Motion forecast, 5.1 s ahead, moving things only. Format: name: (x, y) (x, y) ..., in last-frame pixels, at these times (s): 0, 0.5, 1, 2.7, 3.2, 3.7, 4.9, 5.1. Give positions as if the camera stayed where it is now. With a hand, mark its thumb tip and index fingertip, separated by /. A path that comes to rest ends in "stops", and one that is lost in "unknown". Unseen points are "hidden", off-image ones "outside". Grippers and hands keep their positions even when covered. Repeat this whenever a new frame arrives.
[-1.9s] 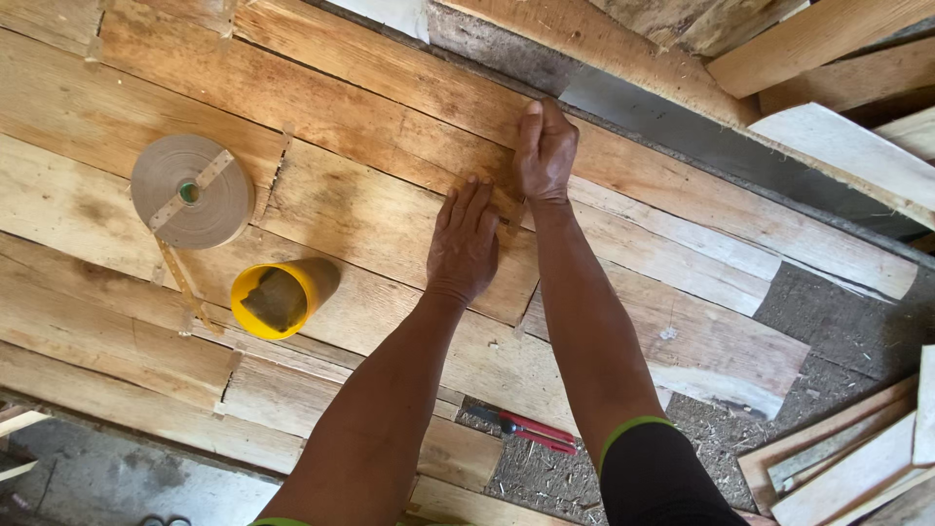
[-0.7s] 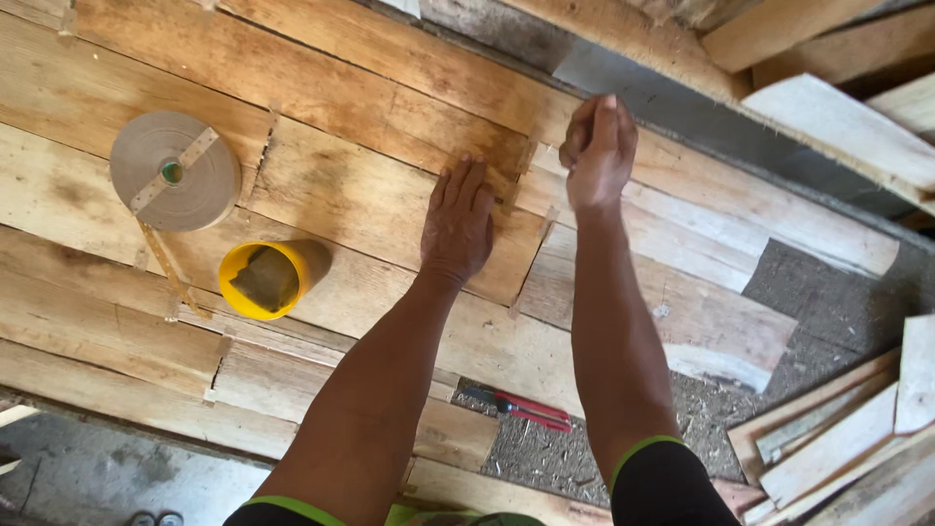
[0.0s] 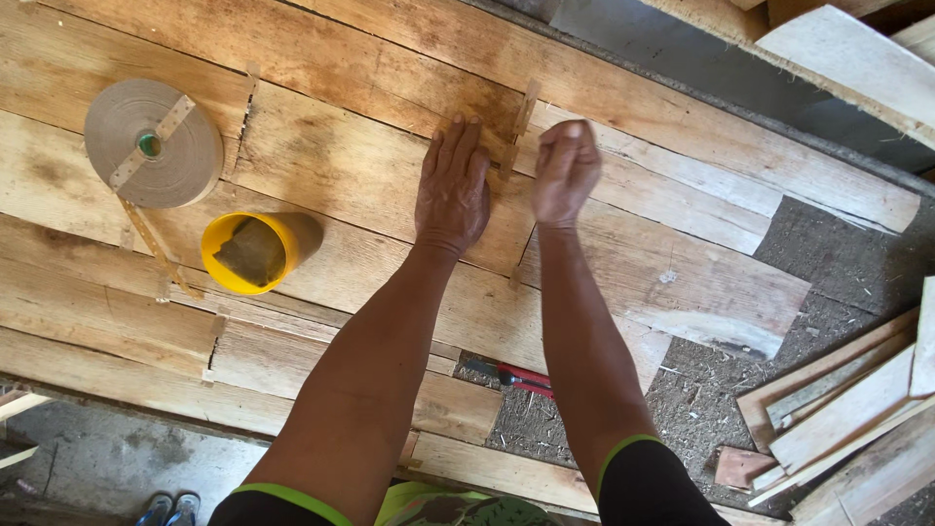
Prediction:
red utility knife: (516, 377) (516, 377) (516, 377) (432, 428) (252, 411) (223, 415) (49, 372) (148, 375)
roll of brown paper tape: (149, 145) (149, 145) (149, 145) (149, 145) (149, 145) (149, 144) (226, 121) (226, 121)
left hand: (479, 173)/(482, 152) (480, 172)/(480, 153) (458, 173)/(469, 127) (186, 317)/(182, 319) (118, 203)/(110, 188) (99, 288)/(107, 261) (70, 345)/(50, 283) (71, 345)/(22, 297)
right hand: (577, 126)/(546, 146) (572, 195)/(545, 212) (552, 223)/(528, 241) (434, 442)/(438, 421) (290, 426)/(292, 389) (278, 420)/(280, 389) (194, 350)/(157, 312) (253, 361)/(248, 331)

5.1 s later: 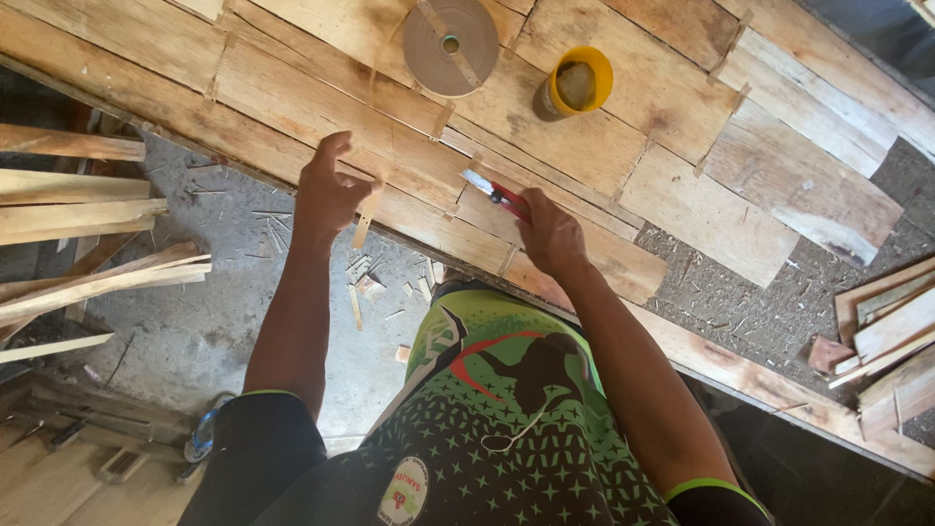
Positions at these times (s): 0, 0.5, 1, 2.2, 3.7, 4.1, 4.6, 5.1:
red utility knife: (503, 196) (533, 218) (606, 212) stops
strip of brown paper tape: (367, 215) (433, 201) (500, 217) (630, 59) (609, 44) (638, 92) (645, 74) (624, 67)
left hand: (379, 183)/(349, 135) (420, 185)/(403, 173) (504, 212)/(492, 178) (605, 100)/(570, 73) (628, 64)/(564, 60) (628, 61)/(564, 66) (622, 56)/(609, 52) (612, 51)/(587, 26)
right hand: (519, 223)/(523, 195) (538, 243)/(547, 215) (525, 232)/(505, 234) (655, 91)/(650, 84) (640, 81)/(668, 72) (671, 107)/(701, 95) (690, 103)/(726, 79) (637, 118)/(681, 51)

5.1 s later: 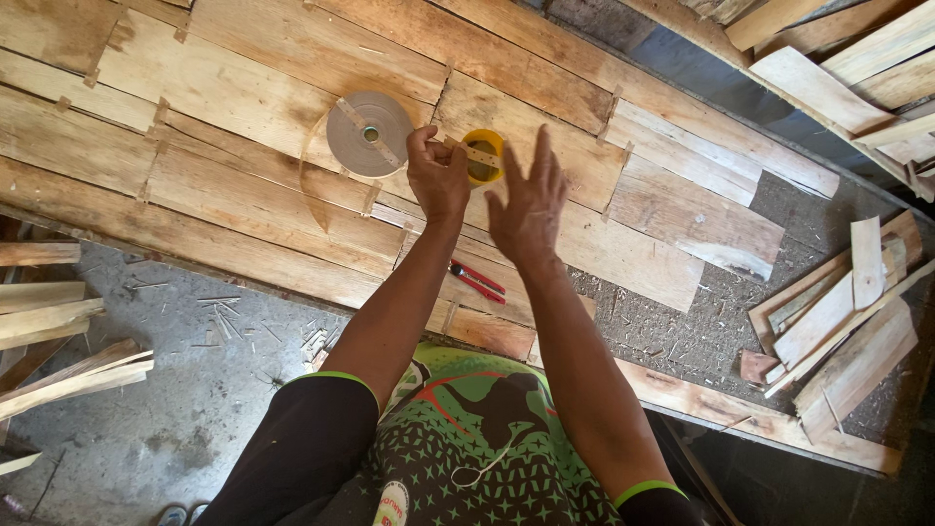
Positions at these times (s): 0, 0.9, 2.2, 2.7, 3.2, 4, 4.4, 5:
red utility knife: (473, 278) (473, 278) (452, 279) (531, 325) (609, 418) (567, 369) (558, 354) (555, 352)
strip of brown paper tape: (475, 153) (481, 130) (284, 282) (290, 367) (465, 373) (534, 369) stops
left hand: (461, 142)/(436, 126) (453, 122)/(434, 118) (264, 265)/(222, 257) (276, 350)/(251, 349) (466, 377)/(451, 362) (530, 372)/(517, 362) (526, 363)/(514, 361) (525, 372)/(511, 368)
right hand: (492, 193)/(509, 140) (506, 197)/(557, 151) (455, 281)/(459, 271) (533, 300)/(533, 289) (583, 403)/(587, 397) (546, 367)/(551, 357) (542, 349)/(549, 338) (542, 347)/(546, 338)

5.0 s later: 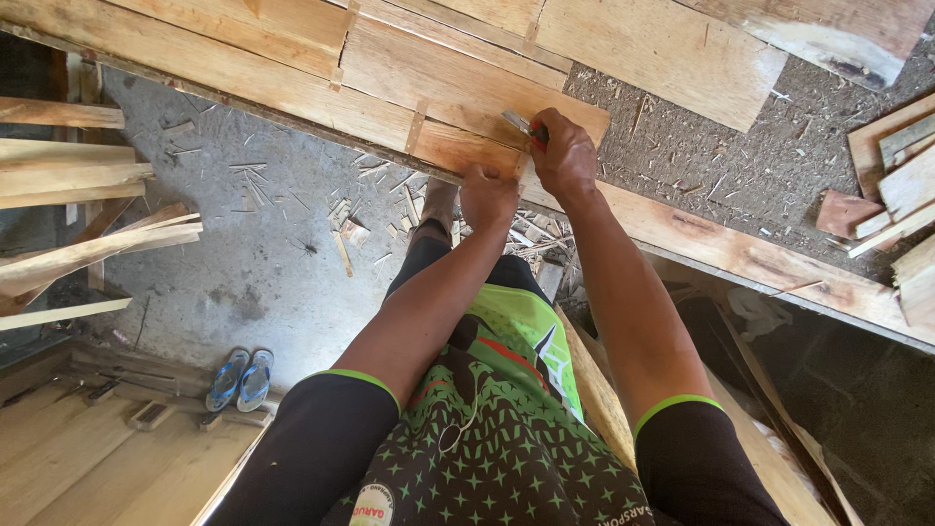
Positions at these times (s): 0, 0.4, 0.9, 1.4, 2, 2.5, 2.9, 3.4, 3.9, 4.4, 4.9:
red utility knife: (535, 131) (547, 121) (543, 121) (545, 124) (534, 139) (534, 138) (557, 186) (551, 191) (545, 187) (543, 186) (548, 164)
strip of brown paper tape: (522, 165) (519, 166) (520, 164) (520, 165) (517, 173) (516, 179) (515, 184) (515, 186) (514, 186) (512, 187) (472, 194)
left hand: (513, 181)/(497, 177) (508, 182)/(493, 177) (506, 182)/(494, 175) (504, 182)/(493, 176) (488, 159)/(489, 171) (511, 177)/(497, 174) (508, 190)/(492, 173) (507, 187)/(492, 170) (508, 186)/(494, 170) (508, 182)/(494, 167) (470, 181)/(454, 173)
right hand: (533, 143)/(537, 129) (535, 133)/(547, 120) (532, 140)/(547, 125) (531, 141)/(547, 122) (523, 166)/(539, 135) (522, 164)/(542, 128) (554, 195)/(558, 181) (550, 196)/(550, 183) (542, 186)/(540, 178) (543, 186)/(541, 179) (532, 176)/(551, 163)

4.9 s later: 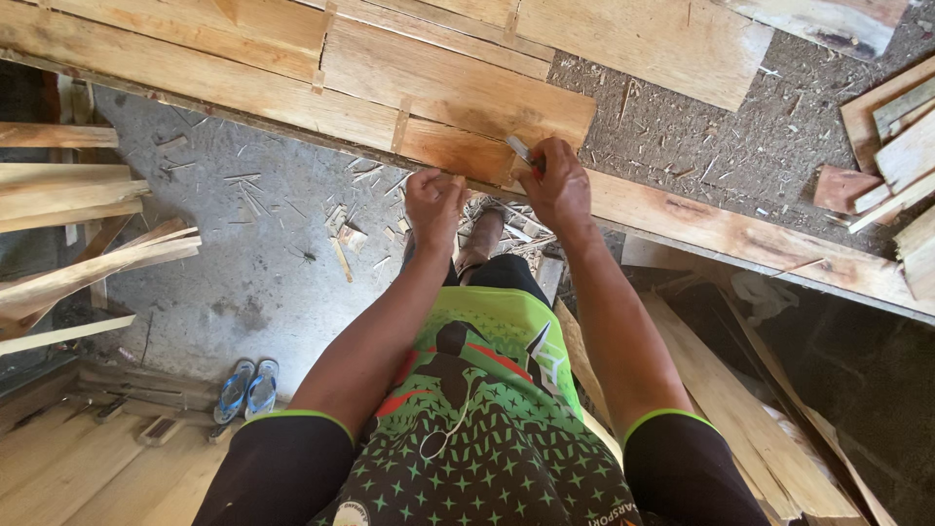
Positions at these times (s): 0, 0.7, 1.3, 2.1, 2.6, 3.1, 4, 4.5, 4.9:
red utility knife: (535, 161) (589, 142) (574, 75) (523, 54) (507, 62) (581, 96) (516, 104) (185, 197) (158, 170)
strip of brown paper tape: (462, 196) (380, 270) (329, 277) (260, 286) (249, 294) (235, 295) (225, 271) (167, 236) (149, 211)
left hand: (458, 183)/(442, 175) (372, 251)/(355, 246) (351, 243)/(352, 235) (259, 264)/(260, 255) (246, 274)/(248, 264) (227, 276)/(229, 266) (223, 275)/(219, 257) (165, 244)/(163, 220) (148, 217)/(146, 186)
right hand: (519, 174)/(537, 160) (595, 136)/(582, 137) (542, 102)/(555, 82) (491, 68)/(486, 76) (473, 83)/(474, 78) (546, 98)/(532, 107) (480, 125)/(476, 115) (171, 238)/(185, 208) (153, 208)/(161, 190)

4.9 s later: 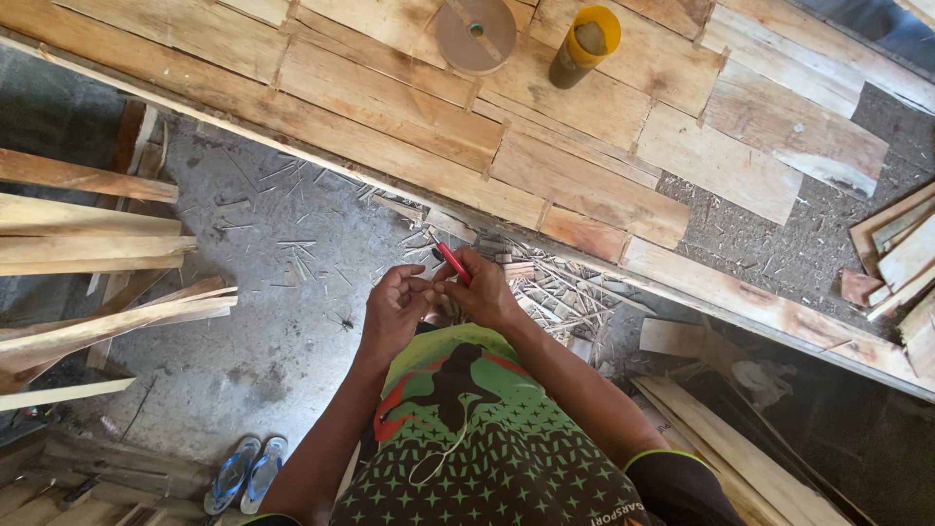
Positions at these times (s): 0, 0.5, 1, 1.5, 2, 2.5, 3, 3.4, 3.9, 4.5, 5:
red utility knife: (450, 259) (477, 235) (475, 195) (395, 101) (390, 103) (396, 94) (396, 94) (430, 116) (435, 134) stops
strip of brown paper tape: (431, 289) (451, 255) (470, 223) (399, 138) (400, 133) (400, 134) (400, 136) (399, 152) (402, 162) stops
left hand: (430, 294)/(425, 270) (467, 263)/(459, 245) (467, 228)/(470, 230) (399, 142)/(401, 151) (399, 138)/(400, 148) (397, 137)/(398, 148) (394, 137)/(395, 147) (400, 149)/(399, 154) (395, 161)/(400, 161) stops
right hand: (440, 287)/(446, 273) (476, 252)/(480, 242) (477, 218)/(481, 208) (403, 125)/(407, 113) (401, 125)/(406, 108) (405, 116)/(415, 103) (401, 129)/(416, 99) (440, 125)/(435, 115) (446, 146)/(437, 124) stops

